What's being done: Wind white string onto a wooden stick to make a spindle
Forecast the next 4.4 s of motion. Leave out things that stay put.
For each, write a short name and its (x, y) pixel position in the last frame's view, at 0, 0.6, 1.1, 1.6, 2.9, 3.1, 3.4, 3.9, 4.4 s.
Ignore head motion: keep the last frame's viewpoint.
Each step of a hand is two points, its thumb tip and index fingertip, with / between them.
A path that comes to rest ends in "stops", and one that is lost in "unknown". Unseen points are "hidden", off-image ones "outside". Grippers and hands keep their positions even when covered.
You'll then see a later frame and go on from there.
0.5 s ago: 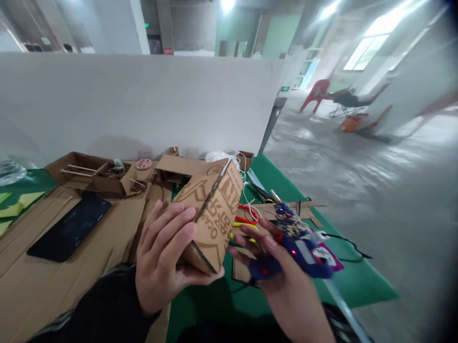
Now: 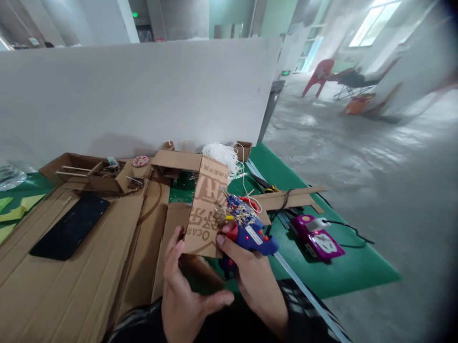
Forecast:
folded printed cardboard box: (206, 210) (206, 218) (215, 216) (212, 217) (215, 216) (215, 216) (219, 213) (217, 220) (221, 223)
blue hot glue gun: (247, 233) (245, 237) (253, 230) (249, 235) (253, 231) (252, 232) (257, 234) (258, 241) (262, 243)
left hand: (229, 287)/(179, 242) (206, 273)/(202, 226) (217, 261)/(215, 223) (214, 261)/(217, 232) (197, 246)/(218, 237) (199, 236)/(212, 230) (202, 226)/(201, 217) (207, 238)/(203, 231) (209, 240)/(202, 241)
right hand: (220, 236)/(220, 232) (222, 242)/(220, 239) (232, 234)/(234, 231) (229, 241)/(229, 238) (231, 237)/(232, 235) (232, 235)/(233, 235) (234, 237)/(235, 236) (234, 246)/(237, 245) (238, 246)/(240, 245)

